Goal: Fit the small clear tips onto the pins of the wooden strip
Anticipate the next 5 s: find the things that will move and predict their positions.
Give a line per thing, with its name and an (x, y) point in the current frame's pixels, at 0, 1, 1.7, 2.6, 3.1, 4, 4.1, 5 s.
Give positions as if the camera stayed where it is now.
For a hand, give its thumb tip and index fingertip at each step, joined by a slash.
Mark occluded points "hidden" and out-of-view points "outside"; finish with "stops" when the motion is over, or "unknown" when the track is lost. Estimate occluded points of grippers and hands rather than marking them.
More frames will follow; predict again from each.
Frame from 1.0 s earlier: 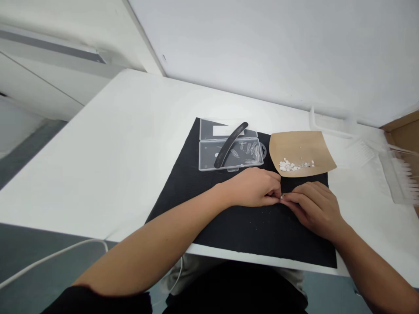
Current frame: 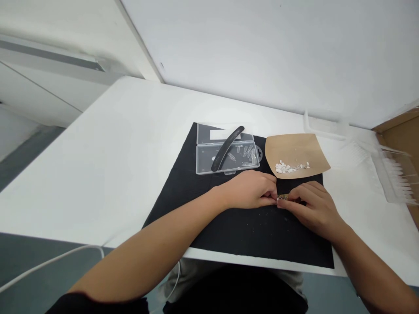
wooden strip with metal pins: (285, 198) hidden (295, 200) stops
right hand: (286, 200)/(280, 202) (282, 201)/(280, 200) (349, 164)/(345, 162) (331, 169)/(327, 169) (329, 168)/(328, 171) (327, 169)/(324, 168) (329, 170)/(324, 168) (335, 166)/(332, 165)

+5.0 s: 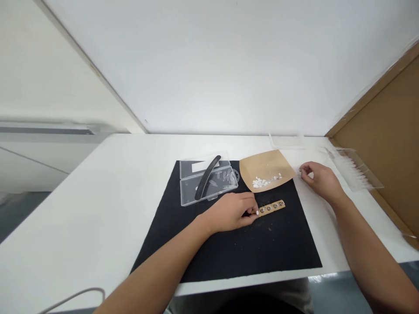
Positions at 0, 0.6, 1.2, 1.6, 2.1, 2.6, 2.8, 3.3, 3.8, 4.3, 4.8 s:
small clear nail tip: (301, 172) (268, 200) (266, 203) (266, 204) (268, 205) (272, 205) (270, 206) (270, 206) (269, 206) (265, 209) (264, 208)
left hand: (253, 216)/(254, 216) (265, 211)/(266, 200) (262, 205)/(265, 204) (263, 207)/(265, 206) (265, 209)/(270, 208) (266, 219)/(266, 208) (265, 214)/(265, 210) (264, 211)/(263, 213) stops
right hand: (303, 172)/(302, 171) (274, 202)/(271, 202) (270, 205)/(268, 205) (270, 208)/(268, 205) (271, 209)/(271, 209) (276, 206)/(275, 207) (274, 207)/(274, 208) (274, 206)/(274, 208) (274, 207)/(273, 208) (271, 209)/(268, 210) (270, 210)/(268, 211)

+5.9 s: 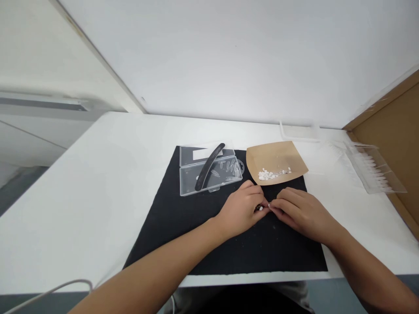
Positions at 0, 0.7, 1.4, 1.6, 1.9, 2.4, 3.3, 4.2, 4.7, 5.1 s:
left hand: (269, 208)/(267, 210) (269, 209)/(268, 210) (267, 208)/(266, 210) (268, 208)/(266, 209) (268, 208)/(269, 206) (271, 215)/(270, 206) stops
right hand: (275, 208)/(273, 209) (278, 207)/(272, 209) (275, 210)/(271, 208) (278, 208)/(275, 206) (310, 174)/(308, 173) (318, 172)/(317, 172) (310, 173)/(306, 172) (309, 173)/(313, 179) (308, 174)/(310, 177) (308, 173)/(310, 177)

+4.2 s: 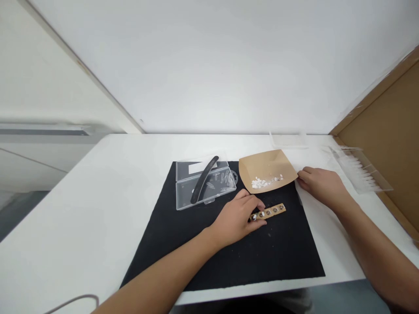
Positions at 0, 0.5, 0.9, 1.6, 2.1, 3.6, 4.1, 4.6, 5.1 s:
right hand: (301, 178)/(306, 184) (300, 179)/(303, 182) (300, 178)/(302, 182) (300, 178)/(299, 177) (301, 186)/(300, 184) (305, 180)/(302, 183) (307, 181)/(303, 182) (306, 184)/(300, 174) (307, 183)/(306, 179)

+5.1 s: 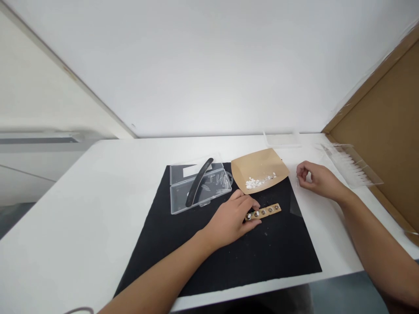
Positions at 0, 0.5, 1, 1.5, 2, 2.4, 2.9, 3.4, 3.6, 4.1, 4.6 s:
small clear nail tip: (298, 174) (274, 205) (268, 208) (266, 209) (266, 211) (267, 210) (268, 210) (269, 207) (269, 208) (266, 211) (265, 210)
left hand: (259, 221)/(257, 212) (266, 217)/(266, 207) (265, 216)/(267, 210) (261, 213)/(266, 213) (263, 214)/(266, 215) (265, 215)/(267, 214) (265, 216)/(269, 212) (265, 216)/(267, 209) (267, 218)/(265, 206) (265, 214)/(265, 212) (264, 213)/(264, 214)
right hand: (301, 181)/(300, 177) (277, 206)/(280, 207) (273, 210)/(274, 214) (272, 213)/(270, 213) (273, 216)/(268, 211) (272, 213)/(269, 213) (271, 213)/(271, 214) (274, 208)/(273, 209) (274, 209)/(273, 209) (272, 211)/(273, 212) (271, 211)/(272, 212)

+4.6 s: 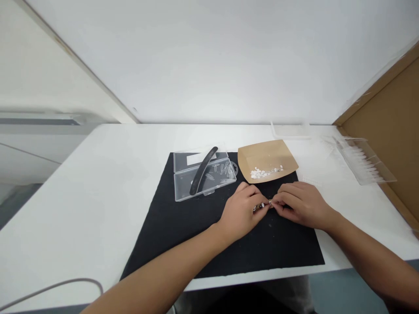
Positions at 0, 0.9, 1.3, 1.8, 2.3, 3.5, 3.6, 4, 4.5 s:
right hand: (276, 203)/(277, 204) (275, 205)/(274, 205) (276, 209)/(277, 209) (280, 206)/(277, 204) (318, 174)/(316, 175) (309, 186)/(304, 183) (309, 186)/(306, 182) (306, 186)/(307, 184) (308, 185)/(307, 185)

